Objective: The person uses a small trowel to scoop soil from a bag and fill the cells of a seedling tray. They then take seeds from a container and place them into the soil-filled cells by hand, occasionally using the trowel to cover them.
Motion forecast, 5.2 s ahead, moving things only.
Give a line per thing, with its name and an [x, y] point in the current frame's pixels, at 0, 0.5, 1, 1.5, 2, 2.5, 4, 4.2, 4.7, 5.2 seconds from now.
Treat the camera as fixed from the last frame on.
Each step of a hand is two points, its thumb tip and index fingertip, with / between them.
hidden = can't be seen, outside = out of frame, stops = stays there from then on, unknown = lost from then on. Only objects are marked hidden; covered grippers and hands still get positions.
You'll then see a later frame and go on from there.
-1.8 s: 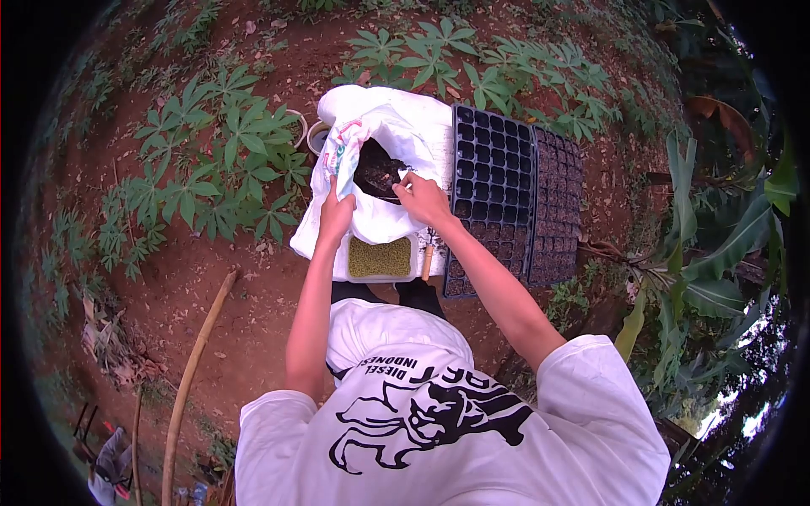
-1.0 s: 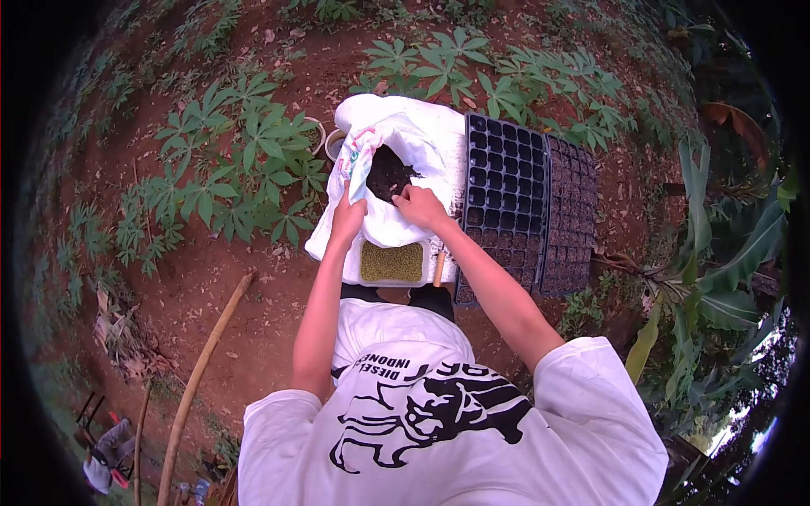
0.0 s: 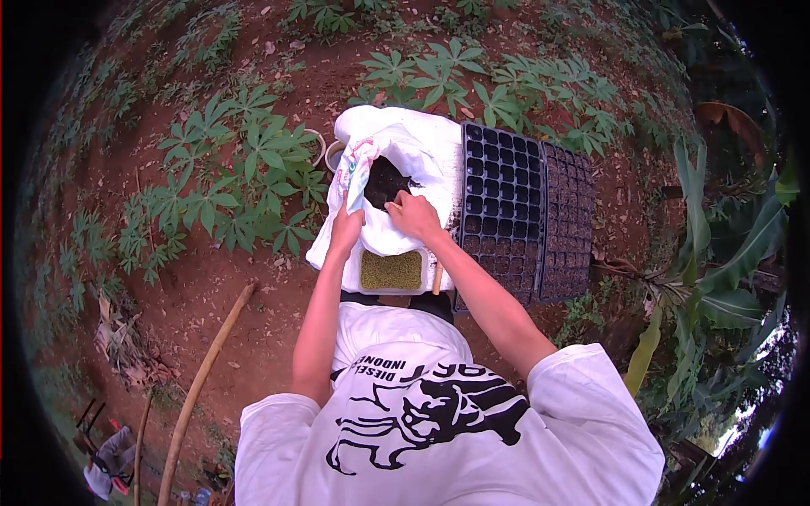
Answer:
small trowel with wooden handle: [391, 200] [400, 192] [435, 201] [492, 245] [488, 236] [509, 238] [511, 224] [502, 224] [498, 224] [501, 218]
left hand: [360, 216]/[346, 190] [360, 218]/[352, 191] [360, 212]/[358, 204] [381, 226]/[373, 214] [443, 283]/[428, 270] [485, 255]/[480, 233] [458, 276]/[460, 266] [433, 282]/[429, 275] [365, 292]/[364, 299] [357, 300]/[366, 306]
right hand: [388, 205]/[400, 206] [406, 199]/[418, 202] [444, 212]/[451, 215] [498, 249]/[502, 254] [499, 236]/[497, 245] [518, 243]/[508, 249] [503, 225]/[508, 220] [494, 227]/[501, 222] stops

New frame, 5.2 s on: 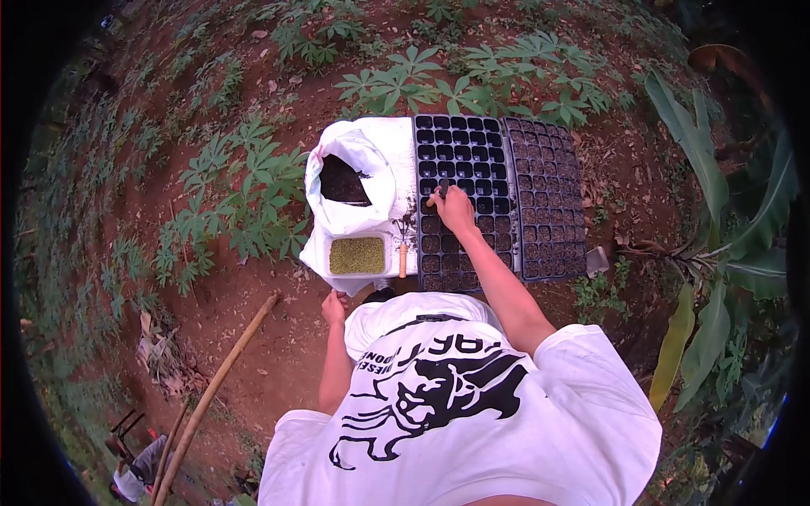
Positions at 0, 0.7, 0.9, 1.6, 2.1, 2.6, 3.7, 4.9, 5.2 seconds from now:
small trowel with wooden handle: [444, 191] [443, 200] [436, 208] [358, 179] [346, 192] [340, 190] [409, 189] [449, 210] [451, 204]
left hand: [332, 287]/[343, 293] [327, 294]/[335, 302] [326, 299]/[323, 300] [335, 188]/[309, 179] [322, 188]/[320, 185] [317, 187]/[315, 184] [343, 209]/[311, 196] [431, 233]/[425, 206] [433, 230]/[427, 203]
right hand: [436, 196]/[440, 194] [432, 202]/[435, 199] [428, 213]/[429, 208] [364, 188]/[373, 182] [347, 200]/[352, 196] [340, 194]/[348, 193] [416, 196]/[424, 193] [454, 215]/[456, 210] [455, 209]/[456, 200]

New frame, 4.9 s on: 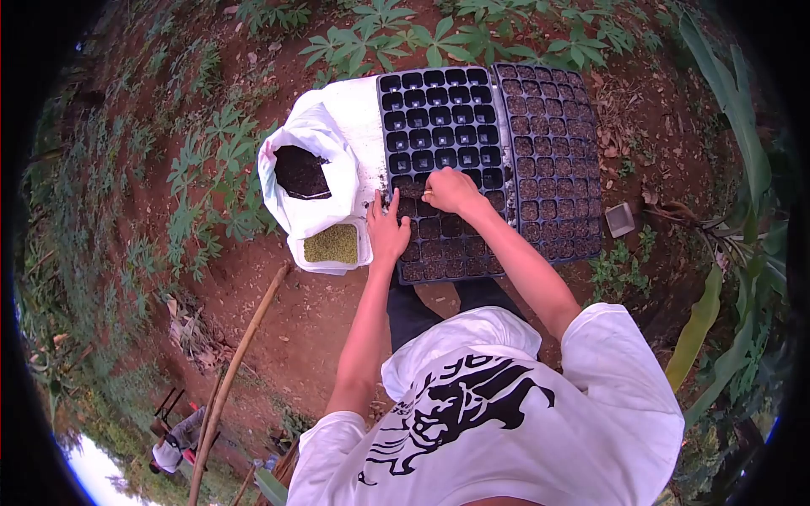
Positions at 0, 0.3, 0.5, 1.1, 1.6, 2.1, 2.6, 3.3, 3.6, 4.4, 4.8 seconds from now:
small trowel with wooden handle: [421, 194] [420, 188] [435, 184] [439, 189] [435, 219] [418, 181] [403, 194] [402, 180] [399, 185] [411, 184] [397, 198]
left hand: [404, 219]/[395, 189] [406, 216]/[396, 185] [408, 218]/[402, 186] [404, 214]/[407, 180] [398, 221]/[405, 190] [395, 228]/[396, 196] [396, 230]/[392, 200] [393, 228]/[393, 201] [394, 229]/[393, 200] [392, 230]/[393, 200] [336, 252]/[330, 255]
right hand: [427, 199]/[431, 192] [425, 195]/[428, 182] [422, 187]/[431, 176] [448, 192]/[457, 188] [435, 224]/[433, 212] [411, 188]/[420, 179] [393, 196]/[398, 187] [391, 183]/[397, 175] [390, 186]/[397, 178] [397, 186]/[405, 178] [394, 213]/[409, 206]

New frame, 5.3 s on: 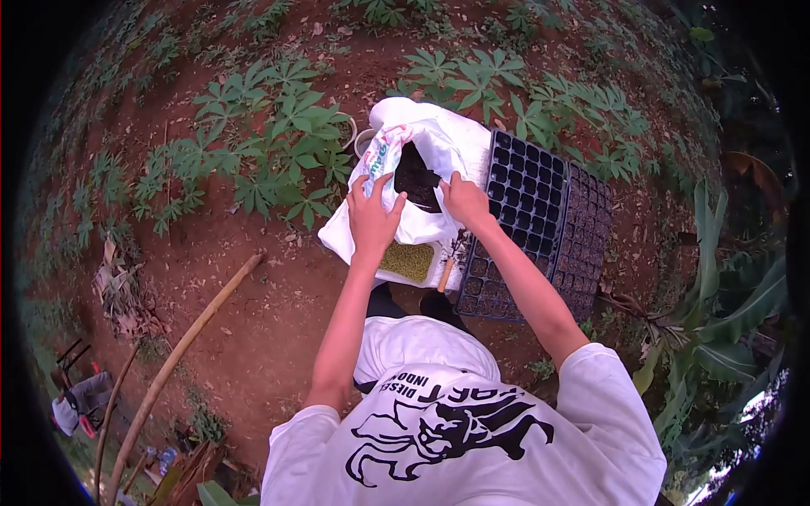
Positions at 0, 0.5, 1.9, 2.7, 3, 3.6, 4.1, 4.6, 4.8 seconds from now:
small trowel with wooden handle: [437, 183] [408, 179] [416, 176] [520, 243] [514, 238] [540, 256] [544, 267] [546, 269] [541, 253]
left hand: [399, 198]/[386, 176] [370, 193]/[372, 164] [378, 194]/[372, 158] [491, 234]/[481, 234] [487, 258]/[494, 238] [502, 256]/[503, 234] [503, 252]/[505, 236] [503, 250]/[504, 235] [507, 245]/[502, 236]
right hand: [442, 183]/[456, 184] [408, 179]/[418, 182] [424, 177]/[430, 186] [529, 246]/[529, 255] [523, 242]/[522, 242] [545, 259]/[545, 264] [550, 270]/[549, 277] [552, 273]/[550, 278] [543, 260]/[542, 259]

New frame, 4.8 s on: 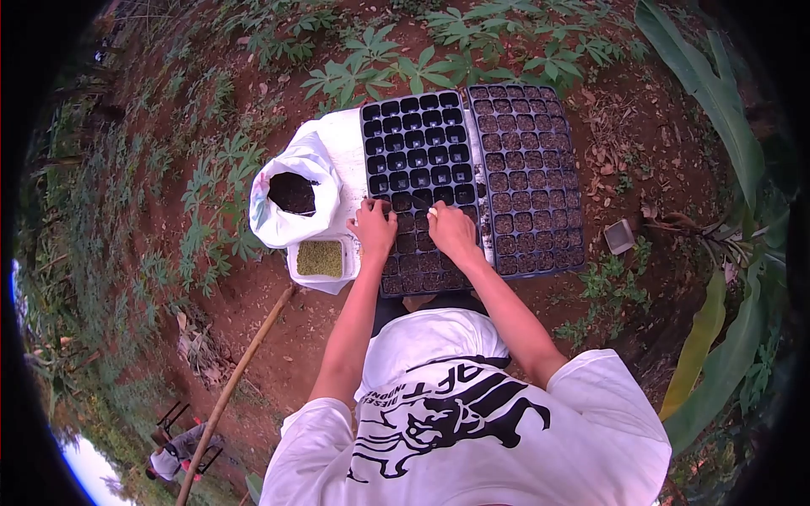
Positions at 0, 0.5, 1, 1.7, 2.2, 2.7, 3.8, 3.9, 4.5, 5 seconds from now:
small trowel with wooden handle: [429, 207] [407, 208] [289, 183] [289, 196] [288, 194] [303, 204] [304, 203] [304, 209] [293, 195] [287, 203]
left hand: [393, 214]/[386, 207] [349, 224]/[340, 233] [272, 228]/[245, 212] [261, 237]/[248, 211] [258, 240]/[243, 216] [291, 229]/[295, 224] [296, 244]/[298, 231] [298, 245]/[300, 231] [290, 244]/[294, 236] [279, 240]/[288, 247]
right hand: [432, 215]/[439, 212] [412, 215]/[419, 209] [289, 187]/[294, 176] [288, 200]/[301, 197] [289, 197]/[301, 196] [309, 202]/[321, 196] [308, 206]/[316, 199] [305, 213]/[316, 207] [294, 193]/[306, 195] [287, 206]/[298, 204]

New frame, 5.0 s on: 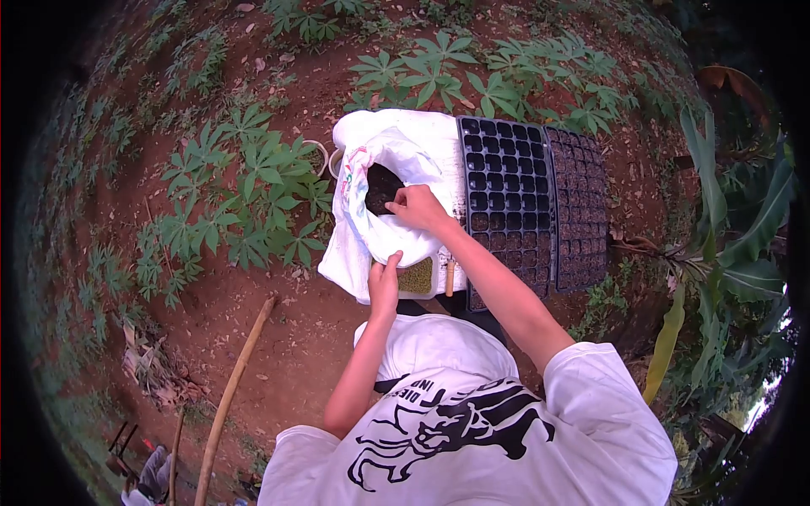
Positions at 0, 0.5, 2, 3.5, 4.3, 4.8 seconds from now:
small trowel with wooden handle: [386, 205] [400, 194] [541, 230] [520, 233] [511, 237] [509, 235]
left hand: [398, 251]/[400, 260] [373, 242]/[372, 238] [509, 248]/[498, 219] [491, 256]/[488, 228] [477, 251]/[478, 229] [476, 253]/[476, 228]
right hand: [390, 208]/[398, 208] [411, 198]/[421, 200] [538, 230]/[536, 221] [525, 244]/[527, 241] [516, 246]/[520, 245] [514, 245]/[517, 244]

